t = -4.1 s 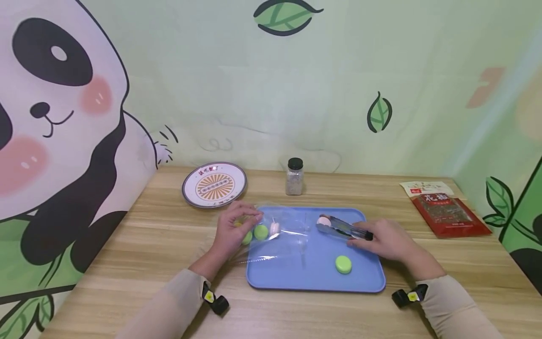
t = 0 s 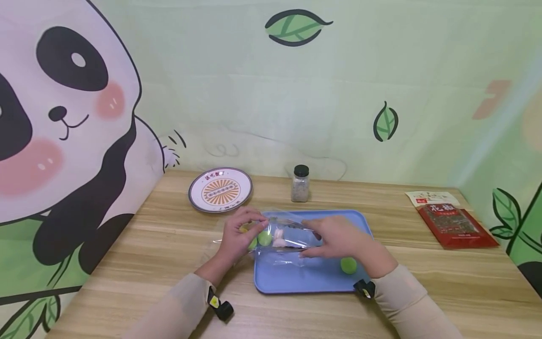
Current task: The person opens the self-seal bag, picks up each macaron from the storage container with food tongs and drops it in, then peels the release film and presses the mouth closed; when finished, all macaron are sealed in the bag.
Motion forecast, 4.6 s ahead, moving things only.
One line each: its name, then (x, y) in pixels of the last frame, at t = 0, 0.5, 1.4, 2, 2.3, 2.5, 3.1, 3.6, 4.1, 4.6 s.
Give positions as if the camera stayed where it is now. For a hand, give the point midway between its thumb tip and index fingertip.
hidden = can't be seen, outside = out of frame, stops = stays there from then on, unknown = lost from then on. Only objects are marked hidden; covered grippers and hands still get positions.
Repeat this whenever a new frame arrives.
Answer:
metal food tongs with black handle: (307, 237) (321, 238) (381, 240) (382, 263) (383, 259) (382, 259) stops
right hand: (296, 236) (313, 239) (363, 235) (366, 256) (367, 252) (367, 253) (367, 256) (370, 264) stops

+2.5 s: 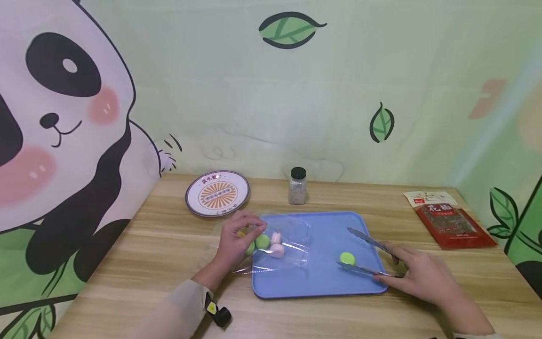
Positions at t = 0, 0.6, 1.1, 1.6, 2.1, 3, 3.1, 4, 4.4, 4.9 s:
metal food tongs with black handle: (380, 261) (379, 263) (379, 265) (379, 265) (379, 265) (380, 264) (379, 264) (334, 245) (305, 241) (299, 245)
green macaron: (347, 259) (347, 259) (347, 259) (347, 259) (347, 259) (349, 253) (349, 253) (305, 239) (274, 240) (268, 245)
right hand: (365, 254) (365, 258) (369, 265) (367, 264) (369, 266) (370, 267) (370, 267) (330, 247) (303, 244) (297, 247)

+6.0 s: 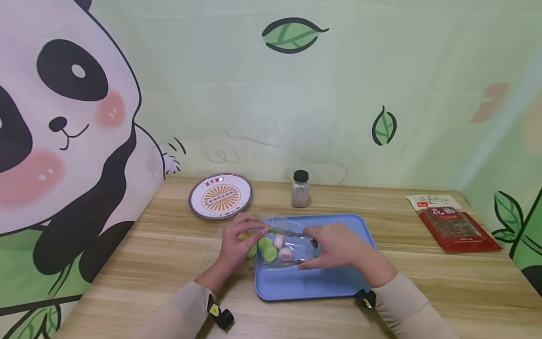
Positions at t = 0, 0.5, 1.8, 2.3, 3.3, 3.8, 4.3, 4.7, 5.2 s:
clear self-seal bag: (269, 245) (271, 248) (276, 245) (270, 240) (270, 216) (314, 204) (304, 214) (302, 221) (305, 223)
metal food tongs with black handle: (307, 245) (379, 230) (413, 250) stops
pink macaron: (285, 254) (285, 254) (292, 251) (287, 252) (301, 205) (329, 224) (327, 233) (329, 234) (334, 234)
green macaron: (269, 253) (269, 253) (268, 252) (273, 258) (271, 251) (298, 244) (322, 237) stops
left hand: (263, 224) (264, 225) (292, 214) (278, 202) (233, 169) (268, 173) (278, 179) (284, 184) (294, 195)
right hand: (299, 249) (355, 225) (333, 233) (290, 250) (312, 198) (346, 173) (338, 170) (291, 186) (289, 188)

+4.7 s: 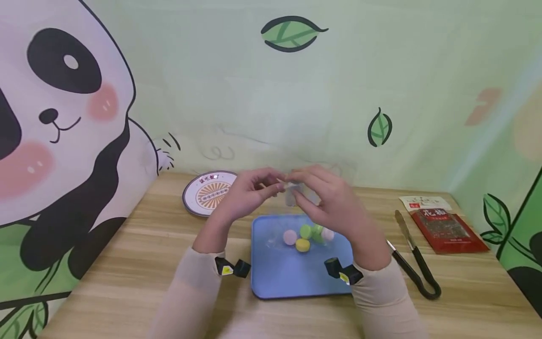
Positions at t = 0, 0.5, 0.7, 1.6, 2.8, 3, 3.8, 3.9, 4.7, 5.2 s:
green macaron: (318, 236) (320, 238) (320, 237) (318, 238) (318, 239) (318, 239) (316, 244) (316, 244) (316, 245) (312, 247)
left hand: (280, 183) (290, 194) (289, 194) (289, 196) (284, 200) (287, 199) (286, 201) (285, 201) (288, 202) (283, 204)
right hand: (288, 185) (286, 187) (286, 187) (286, 189) (286, 187) (289, 185) (285, 190) (285, 190) (293, 187) (299, 179)

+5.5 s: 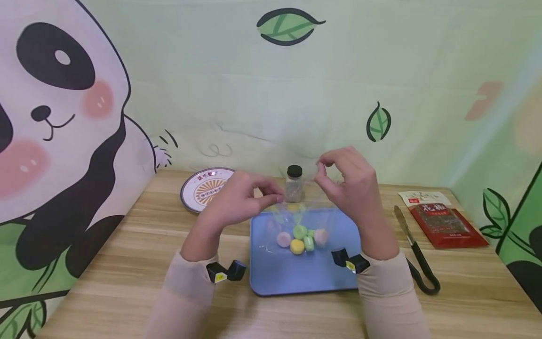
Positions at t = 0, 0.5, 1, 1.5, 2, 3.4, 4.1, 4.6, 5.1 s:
clear self-seal bag: (297, 219) (275, 216) (246, 199) (211, 194) (228, 199) (284, 203) (300, 224) (300, 224) (300, 219)
pink macaron: (321, 236) (283, 245) (259, 227) (220, 225) (246, 218) (305, 221) (322, 244) (322, 244) (318, 238)
green macaron: (308, 243) (271, 247) (248, 231) (207, 226) (238, 226) (292, 226) (309, 248) (309, 247) (305, 241)
thin clear release film strip: (312, 179) (326, 161) (340, 169) (345, 213) (343, 222) hidden hidden hidden hidden
left hand: (278, 196) (259, 171) (224, 158) (194, 151) (208, 155) (239, 170) (269, 181) (273, 180) (264, 182)
right hand: (315, 164) (332, 157) (341, 166) (337, 206) (340, 211) (313, 177) (326, 187) (324, 184) (330, 183)

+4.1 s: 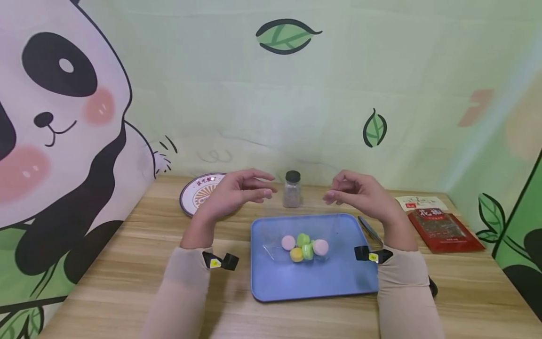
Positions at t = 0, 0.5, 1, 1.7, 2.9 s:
left hand: (267, 186) (272, 185) (263, 186) (257, 191) (278, 197)
right hand: (324, 191) (322, 188) (327, 187) (327, 188) (309, 199)

